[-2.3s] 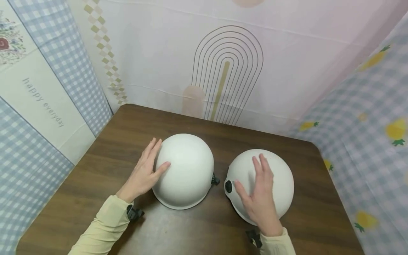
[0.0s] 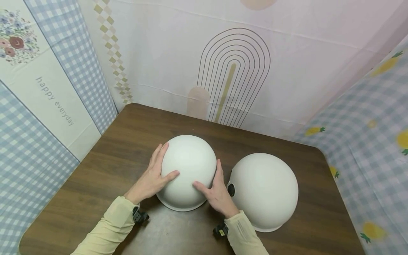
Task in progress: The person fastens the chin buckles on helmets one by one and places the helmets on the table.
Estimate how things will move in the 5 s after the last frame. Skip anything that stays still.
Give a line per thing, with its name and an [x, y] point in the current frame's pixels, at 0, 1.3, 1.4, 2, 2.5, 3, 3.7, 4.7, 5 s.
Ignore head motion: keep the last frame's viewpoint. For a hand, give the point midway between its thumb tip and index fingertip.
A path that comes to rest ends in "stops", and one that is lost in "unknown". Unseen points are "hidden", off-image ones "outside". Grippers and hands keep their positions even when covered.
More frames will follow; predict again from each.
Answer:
left hand: [175, 157] [174, 158] [173, 157] [169, 155] [167, 154] [164, 152] [163, 152] [161, 151] [160, 151]

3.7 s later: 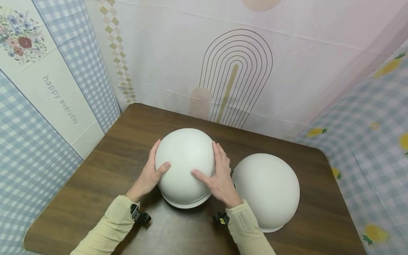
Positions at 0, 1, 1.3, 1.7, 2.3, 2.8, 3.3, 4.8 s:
left hand: [166, 151] [164, 150] [163, 149] [162, 150] [161, 150] [158, 149] [158, 149] [163, 147]

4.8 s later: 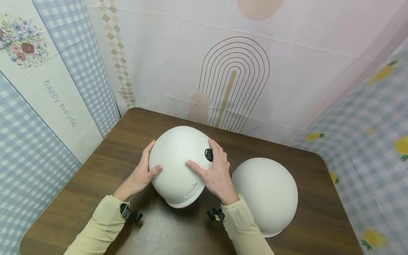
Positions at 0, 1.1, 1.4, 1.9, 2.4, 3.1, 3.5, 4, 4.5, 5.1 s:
left hand: [161, 152] [155, 155] [155, 155] [158, 155] [159, 155] [154, 157] [154, 155] [165, 149] [163, 150] [175, 149]
right hand: [200, 150] [197, 150] [197, 150] [199, 148] [199, 146] [191, 145] [191, 145] [190, 145] [191, 143] [189, 140]

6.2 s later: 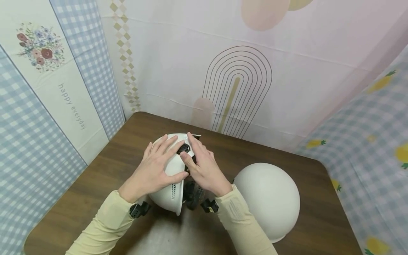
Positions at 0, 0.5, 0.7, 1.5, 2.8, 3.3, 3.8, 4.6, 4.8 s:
white helmet with chin strap: [175, 174] [174, 174] [173, 175] [172, 176] [182, 176] [182, 176] [182, 176] [185, 175] [186, 175]
left hand: [187, 157] [186, 156] [184, 157] [177, 158] [164, 167] [164, 167] [164, 167] [169, 161] [172, 164]
right hand: [186, 142] [188, 143] [187, 144] [181, 148] [203, 150] [208, 150] [211, 151] [232, 171] [226, 180]

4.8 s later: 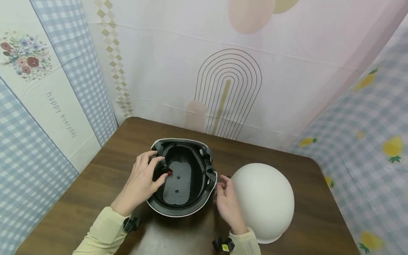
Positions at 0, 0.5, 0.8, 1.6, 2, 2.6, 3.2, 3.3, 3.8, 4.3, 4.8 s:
left hand: [167, 167] [159, 167] [154, 166] [151, 166] [155, 166] [161, 168] [154, 152] [155, 152] [158, 158] [157, 155] [160, 150]
right hand: [221, 180] [216, 178] [214, 174] [270, 157] [299, 165] [286, 157] [251, 155] [246, 155] [234, 155] [219, 156] [200, 162]

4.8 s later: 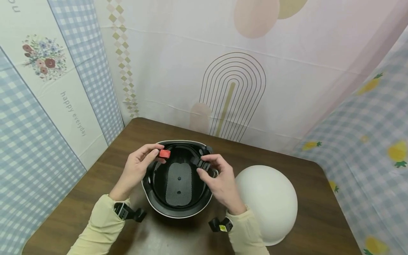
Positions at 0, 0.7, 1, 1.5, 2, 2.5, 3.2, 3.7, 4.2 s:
left hand: [163, 150] [172, 163] [172, 163] [176, 163] [180, 167] [178, 167] [180, 170] stops
right hand: [201, 163] [182, 169] [184, 168] [184, 166] [184, 168] [181, 169] [178, 170] [184, 170] [184, 169]

